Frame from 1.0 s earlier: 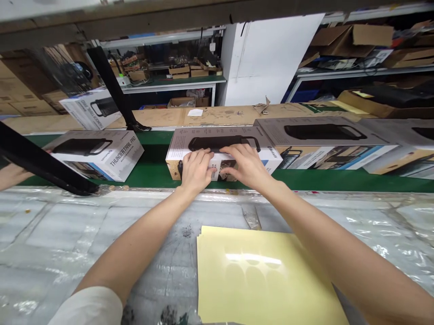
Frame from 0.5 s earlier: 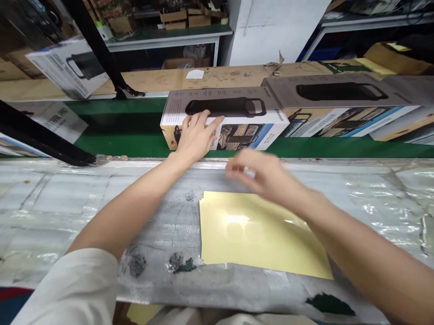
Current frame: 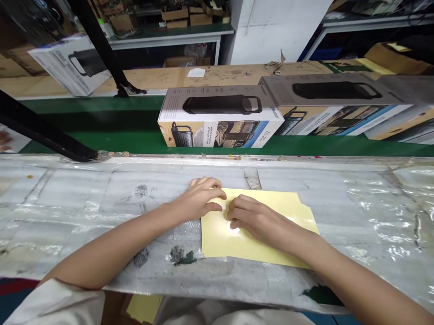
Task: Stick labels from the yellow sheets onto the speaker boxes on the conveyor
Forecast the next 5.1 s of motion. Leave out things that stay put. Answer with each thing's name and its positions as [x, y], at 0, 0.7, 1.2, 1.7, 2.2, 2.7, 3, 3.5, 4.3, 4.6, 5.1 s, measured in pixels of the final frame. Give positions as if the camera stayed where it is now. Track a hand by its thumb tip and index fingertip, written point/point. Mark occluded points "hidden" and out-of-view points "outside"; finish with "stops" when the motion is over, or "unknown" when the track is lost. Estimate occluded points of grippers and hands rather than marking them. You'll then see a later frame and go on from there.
printed speaker box: [220, 117] [220, 117] [201, 130] [192, 128] [191, 129] [197, 116] [188, 115] [188, 115] [193, 119] [192, 123] [188, 122]
clear round label: hidden [242, 173] [156, 100] [156, 106] hidden hidden hidden hidden hidden hidden hidden
clear round label: hidden hidden hidden hidden hidden hidden hidden hidden [195, 91] [179, 84] [182, 87]
left hand: [219, 207]/[224, 203] [199, 166]/[207, 165] [163, 113]/[166, 105] [158, 113]/[161, 105] [156, 114]/[151, 103] [152, 110]/[140, 99] [213, 197]/[213, 196] [211, 209]/[211, 201] [169, 75]/[178, 74] [173, 90]/[175, 94] [169, 89]/[172, 93]
right hand: [232, 220]/[227, 223] [236, 165]/[246, 167] [149, 98]/[152, 93] [155, 102]/[150, 97] [154, 102]/[154, 103] [236, 199]/[229, 203] [233, 196]/[225, 205] [236, 200]/[228, 210] [193, 92]/[196, 81] [178, 86]/[179, 74] [183, 87]/[176, 79]

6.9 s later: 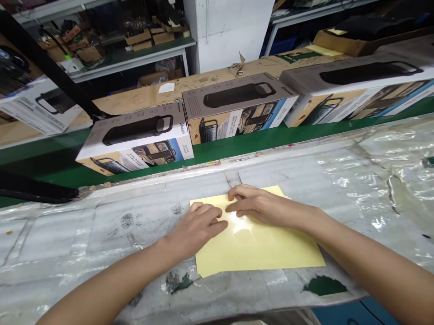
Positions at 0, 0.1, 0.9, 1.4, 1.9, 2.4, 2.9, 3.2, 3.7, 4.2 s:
printed speaker box: [136, 140] [136, 140] [136, 140] [122, 145] [95, 150] [91, 152] [86, 151] [83, 150] [82, 153] [85, 151]
clear round label: hidden hidden [253, 190] [234, 177] [142, 124] [143, 130] hidden hidden hidden hidden
left hand: [219, 223]/[224, 226] [219, 224]/[224, 226] [211, 226]/[225, 229] [172, 134]/[164, 123] [143, 137]/[140, 128] [141, 136]/[130, 124] [137, 138]/[128, 121] [136, 138]/[127, 117] [140, 147]/[138, 150] [214, 216]/[217, 214]
right hand: [237, 207]/[228, 215] [238, 205]/[232, 218] [253, 206]/[261, 211] [227, 170]/[222, 162] [137, 125]/[143, 116] [132, 132]/[138, 120] [130, 129]/[136, 131] [129, 129]/[133, 133] [197, 193]/[198, 195] [239, 222]/[238, 234]

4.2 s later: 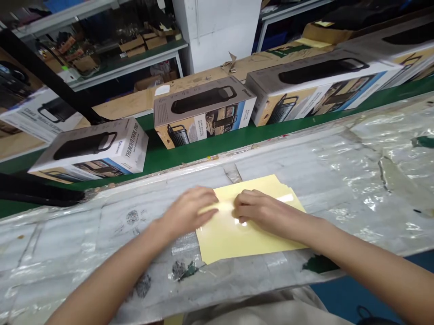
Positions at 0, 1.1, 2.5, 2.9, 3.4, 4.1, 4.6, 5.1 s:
printed speaker box: [203, 111] [196, 111] [188, 115] [184, 119] [184, 119] [184, 119] [178, 123] [173, 125]
clear round label: hidden hidden hidden hidden hidden [194, 165] [125, 120] [131, 123]
left hand: [214, 207]/[217, 205] [194, 133]/[190, 118] [200, 141]/[198, 123] [229, 216]/[232, 216] [225, 214]/[232, 215] [142, 142]/[136, 137] [136, 132]/[136, 124] [133, 132]/[134, 124]
right hand: [239, 211]/[239, 223] [211, 132]/[207, 128] [234, 221]/[236, 230] [234, 237]/[228, 245] [234, 237]/[226, 247] [180, 161]/[186, 155] [124, 122]/[120, 114] [131, 121]/[123, 118]

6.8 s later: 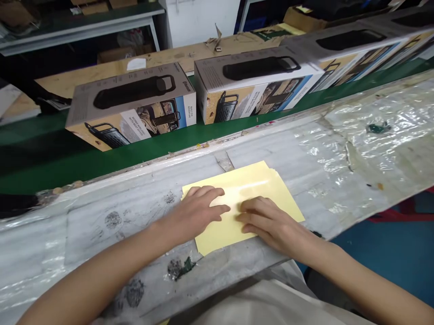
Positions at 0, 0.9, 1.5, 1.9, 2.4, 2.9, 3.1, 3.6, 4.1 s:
printed speaker box: [132, 107] [133, 107] [147, 126] [140, 126] [122, 118] [112, 117] stops
clear round label: hidden [203, 158] [118, 85] [123, 89] hidden hidden hidden hidden hidden
left hand: [219, 216]/[230, 213] [108, 70]/[111, 66] [114, 94]/[121, 99] [110, 96]/[117, 99] unknown
right hand: [246, 221]/[235, 223] [202, 149]/[190, 144] [117, 91]/[113, 78] [125, 90]/[112, 83] [151, 105]/[143, 90] [253, 189]/[240, 192] [252, 182]/[236, 190] [247, 182]/[237, 191] [248, 181]/[241, 193]

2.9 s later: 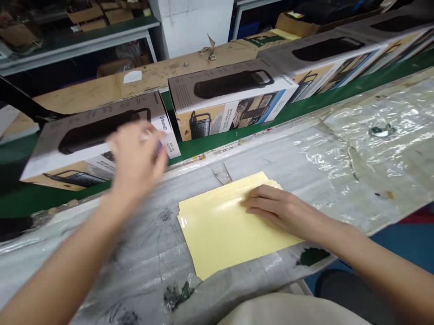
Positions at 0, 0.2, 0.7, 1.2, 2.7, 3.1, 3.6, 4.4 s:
printed speaker box: [98, 143] [98, 143] [98, 143] [98, 143] [16, 163] outside outside outside
clear round label: hidden hidden hidden [239, 196] [106, 119] [105, 127] hidden hidden
left hand: [168, 150]/[169, 142] [229, 221]/[229, 210] [231, 226]/[229, 214] [230, 226]/[229, 214] [105, 137]/[98, 128] [101, 139]/[92, 128] [98, 140]/[97, 123] [212, 200]/[215, 196]
right hand: [252, 204]/[239, 207] [251, 196]/[235, 204] [246, 197]/[236, 205] [246, 195]/[240, 208] [106, 121]/[107, 108] [96, 126]/[100, 115] unknown

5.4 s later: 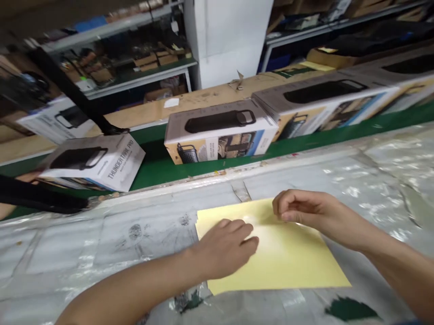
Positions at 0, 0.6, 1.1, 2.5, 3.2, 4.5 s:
printed speaker box: [220, 132] [220, 131] [216, 132] [199, 136] [199, 136] [189, 142]
clear round label: [278, 219] [164, 119] [162, 126] hidden hidden hidden
clear round label: hidden hidden hidden hidden [282, 208] [188, 139]
left hand: [250, 250]/[252, 246] [173, 131]/[173, 131] [169, 133]/[169, 131] [249, 206]/[252, 199] [263, 242]/[264, 236] [182, 152]/[182, 138]
right hand: [274, 211]/[281, 218] [165, 124]/[164, 115] [163, 125]/[155, 122] [289, 232]/[281, 242] [282, 199]/[286, 207] [184, 136]/[185, 136]

